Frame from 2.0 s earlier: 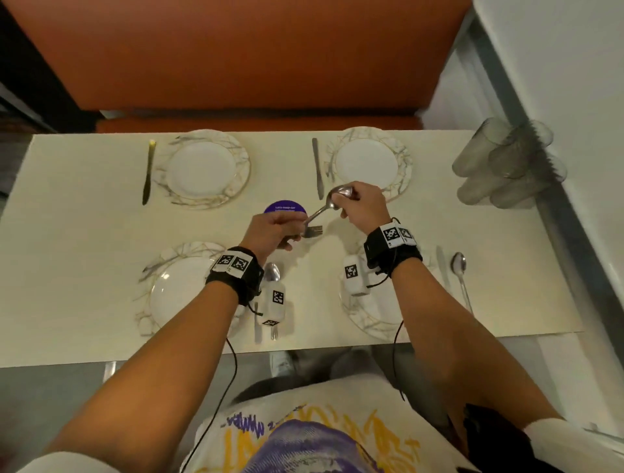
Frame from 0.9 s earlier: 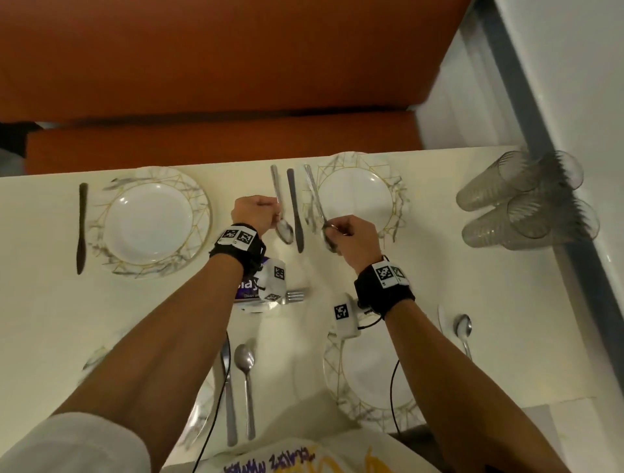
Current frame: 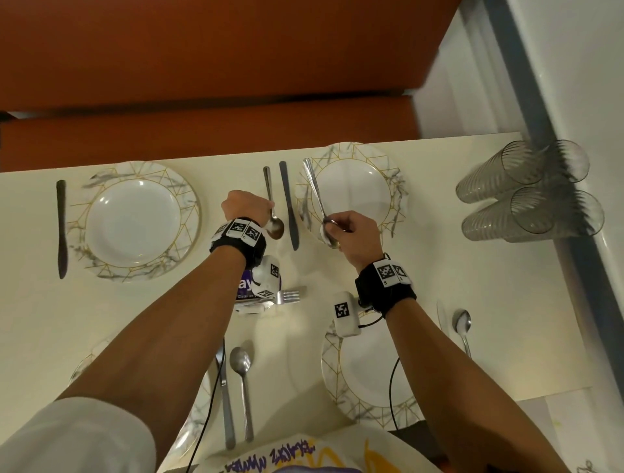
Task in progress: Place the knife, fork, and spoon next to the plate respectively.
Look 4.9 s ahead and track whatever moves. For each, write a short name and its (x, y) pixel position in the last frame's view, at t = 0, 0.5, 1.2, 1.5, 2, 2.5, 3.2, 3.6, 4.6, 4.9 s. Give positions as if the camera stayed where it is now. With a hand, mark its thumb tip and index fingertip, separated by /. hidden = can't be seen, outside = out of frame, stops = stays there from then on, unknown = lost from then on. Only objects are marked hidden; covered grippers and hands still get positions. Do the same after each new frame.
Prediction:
metal spoon: (318, 201) (272, 200) (66, 225) (30, 225) (44, 230) stops
metal fork: (268, 299) (268, 299) (268, 299) (268, 299) (268, 299) (268, 299) (268, 299) (270, 296) (192, 298) (128, 342)
left hand: (271, 201)/(261, 209) (247, 205)/(252, 209) (59, 238)/(67, 235) (16, 236)/(32, 233) (31, 238)/(38, 240) (32, 237)/(36, 241) (150, 253)/(152, 258) (253, 300)/(253, 295) (189, 310)/(181, 302) (113, 360)/(111, 352)
right hand: (329, 225)/(330, 221) (281, 224)/(281, 220) (114, 267)/(102, 263) (107, 271)/(94, 269) (120, 266)/(110, 263) (127, 268)/(116, 266) (225, 279)/(216, 274) (290, 292)/(297, 280) (192, 282)/(189, 282) (112, 333)/(114, 331)

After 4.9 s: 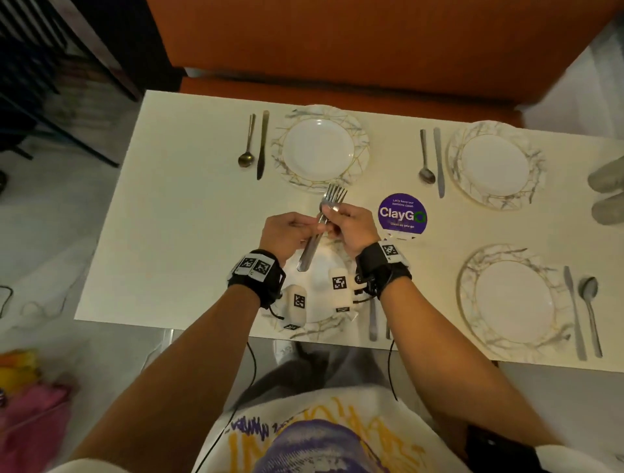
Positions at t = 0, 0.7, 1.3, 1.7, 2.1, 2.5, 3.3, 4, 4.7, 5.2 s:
metal fork: hidden (265, 245) (241, 273) stops
metal fork: hidden hidden hidden hidden hidden hidden (465, 258) (446, 297) stops
metal fork: (322, 226) (278, 245) (288, 253) (290, 259) (306, 260) (376, 261) (491, 257) (505, 284) (513, 292) (511, 292)
left hand: (324, 229)/(316, 226) (265, 244)/(264, 242) (235, 269)/(241, 270) (236, 272)/(240, 274) (258, 241)/(257, 241) (372, 257)/(367, 250) (467, 255)/(471, 248) (449, 295)/(448, 297) (445, 296)/(449, 300) (442, 296)/(447, 298)
right hand: (323, 211)/(322, 211) (278, 228)/(279, 228) (291, 235)/(289, 237) (292, 241)/(291, 243) (307, 241)/(306, 243) (377, 240)/(378, 241) (488, 239)/(481, 243) (506, 267)/(500, 270) (516, 275)/(509, 277) (513, 276)/(507, 278)

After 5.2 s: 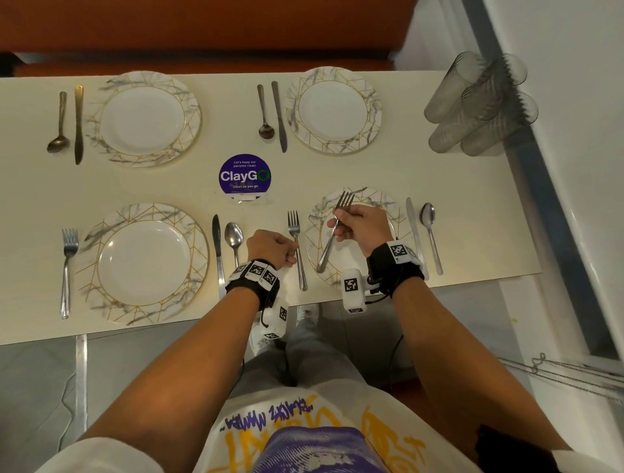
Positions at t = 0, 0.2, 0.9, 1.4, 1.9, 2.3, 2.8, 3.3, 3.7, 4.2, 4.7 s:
metal fork: hidden hidden hidden (347, 121) (392, 95) (386, 113) (385, 110) (386, 102) stops
metal fork: (334, 230) (333, 230) (328, 182) (344, 116) (360, 101) (351, 115) (351, 117) (345, 115) (298, 123) (210, 118) (210, 121)
left hand: (289, 249)/(293, 250) (284, 238)/(285, 246) (299, 199)/(296, 189) (332, 104)/(336, 98) (356, 81)/(357, 77) (347, 96)/(349, 95) (347, 99)/(349, 97) (343, 96)/(342, 101) (290, 101)/(296, 106) (192, 130)/(200, 131) (175, 172)/(182, 171)
right hand: (339, 215)/(334, 218) (337, 214)/(333, 217) (342, 178)/(344, 171) (352, 126)/(355, 129) (392, 107)/(392, 105) (392, 118)/(390, 122) (390, 117)/(387, 123) (392, 94)/(389, 95) (304, 136)/(303, 135) (219, 138)/(218, 137) (213, 132)/(214, 135)

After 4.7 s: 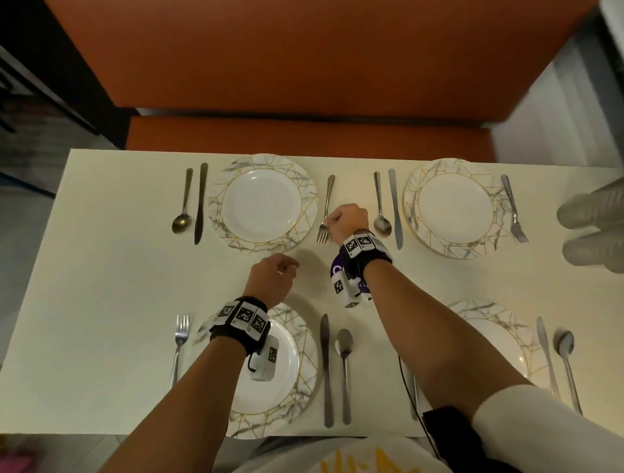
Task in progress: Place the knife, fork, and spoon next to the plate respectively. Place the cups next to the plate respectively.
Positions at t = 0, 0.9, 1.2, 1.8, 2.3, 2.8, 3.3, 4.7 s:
ribbed clear glass: (597, 248) (597, 248) (597, 248) (597, 248) (597, 248) (607, 234) (583, 239) (212, 254)
ribbed clear glass: outside outside outside outside outside outside outside (296, 273)
left hand: (292, 267)/(298, 265) (300, 265)/(307, 263) (343, 252)/(349, 253) (606, 236)/(610, 234) outside outside outside (223, 266)/(186, 237)
right hand: (327, 220)/(327, 223) (340, 216)/(334, 220) (377, 228)/(372, 228) outside outside outside outside (276, 305)/(285, 256)

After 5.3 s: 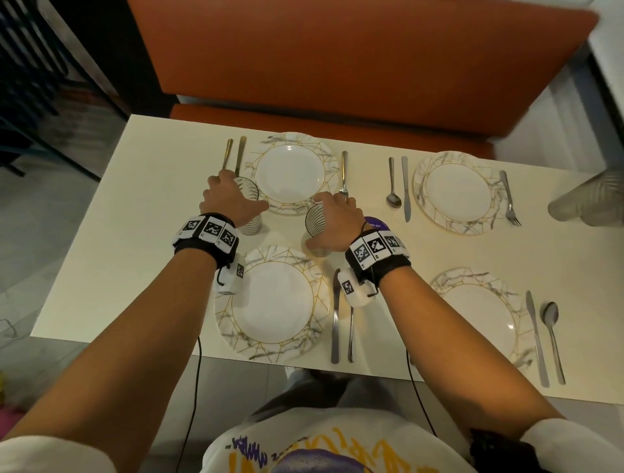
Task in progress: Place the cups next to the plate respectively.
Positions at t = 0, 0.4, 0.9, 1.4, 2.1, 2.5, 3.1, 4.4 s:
ribbed clear glass: (583, 198) (583, 198) (583, 198) (590, 193) (574, 188) (522, 193) (447, 224) (475, 233)
ribbed clear glass: (606, 206) (606, 206) (606, 206) (612, 200) (610, 203) (564, 214) (536, 257) (595, 265)
left hand: (266, 204)/(231, 179) (315, 177)/(283, 147) (530, 187)/(520, 176) outside (613, 203)/(610, 165) (556, 211)/(550, 168) (467, 241)/(454, 196) (479, 240)/(435, 190)
right hand: (305, 244)/(318, 200) (348, 206)/(360, 182) (567, 197)/(567, 187) outside outside (580, 221)/(602, 190) (533, 266)/(548, 235) (523, 244)/(532, 217)

